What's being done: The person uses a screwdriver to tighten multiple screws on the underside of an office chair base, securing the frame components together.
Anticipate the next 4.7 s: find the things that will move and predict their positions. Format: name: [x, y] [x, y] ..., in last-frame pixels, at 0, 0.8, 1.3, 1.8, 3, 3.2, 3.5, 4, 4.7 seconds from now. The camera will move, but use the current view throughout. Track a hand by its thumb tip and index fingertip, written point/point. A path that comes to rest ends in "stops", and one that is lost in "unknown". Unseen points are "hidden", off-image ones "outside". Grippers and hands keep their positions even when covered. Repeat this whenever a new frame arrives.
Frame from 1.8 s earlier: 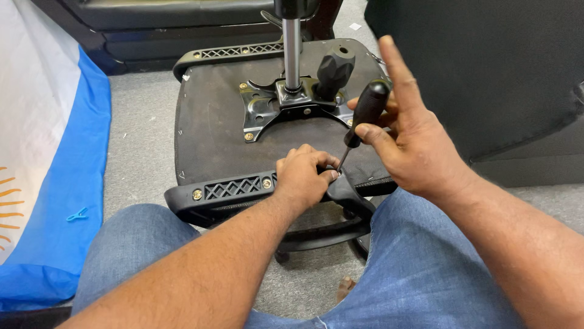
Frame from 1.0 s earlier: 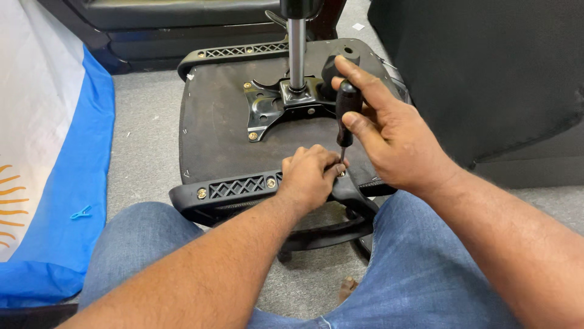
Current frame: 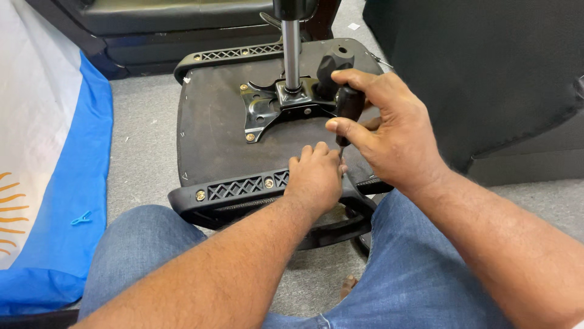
left hand: [345, 168]/[337, 161] [347, 167]/[338, 155] [345, 168]/[334, 157] [343, 171]/[336, 159] [343, 170]/[336, 156] [345, 170]/[341, 157] [345, 171]/[340, 160] [348, 170]/[343, 158] [341, 179]/[339, 160]
right hand: [334, 127]/[334, 73] [338, 122]/[351, 73] [340, 120]/[339, 64] [342, 124]/[355, 71] [343, 137]/[362, 96] [352, 125]/[377, 46] [354, 123]/[338, 79] [339, 121]/[339, 79] [350, 122]/[356, 77]

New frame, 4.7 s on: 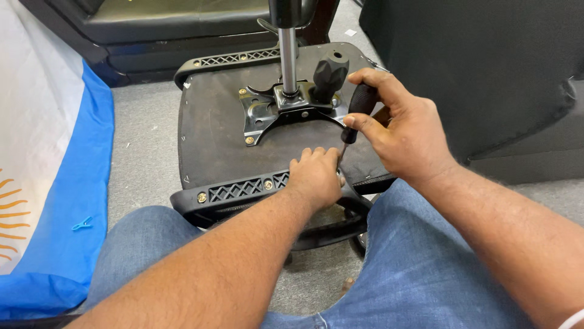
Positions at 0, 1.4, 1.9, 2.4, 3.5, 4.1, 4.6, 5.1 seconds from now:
black-handled screwdriver: [355, 122] [305, 152] [298, 159] [296, 154] [296, 151] [299, 154] [295, 146] [294, 146]
left hand: [342, 178]/[339, 159] [280, 192]/[279, 189] [299, 209]/[290, 197] [297, 204]/[286, 196] [293, 200]/[282, 184] [295, 194]/[286, 184] stops
right hand: [349, 121]/[355, 78] [306, 157]/[306, 92] [286, 168]/[289, 104] [281, 164]/[290, 102] [291, 171]/[297, 124] [279, 180]/[282, 155] [289, 176]/[281, 151] [286, 176]/[287, 153]

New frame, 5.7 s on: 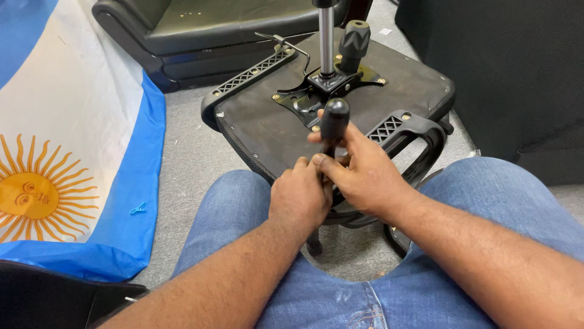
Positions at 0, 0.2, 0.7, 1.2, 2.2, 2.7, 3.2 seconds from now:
black-handled screwdriver: [332, 137] [333, 137] [305, 105] [284, 130] [228, 145] [247, 155] [262, 168]
black office chair: [326, 111] [326, 111] [329, 111] [356, 107] [328, 110] [289, 103] [273, 113]
left hand: [329, 179]/[316, 173] [327, 177]/[315, 175] [307, 139]/[311, 150] [286, 161]/[285, 158] [246, 152]/[241, 155] [270, 148]/[269, 157] [282, 171]/[300, 173]
right hand: [313, 159]/[319, 117] [311, 167]/[333, 134] [370, 138]/[375, 153] [382, 126]/[368, 137] [344, 103]/[361, 98] [279, 70]/[309, 49] [262, 86]/[294, 61]

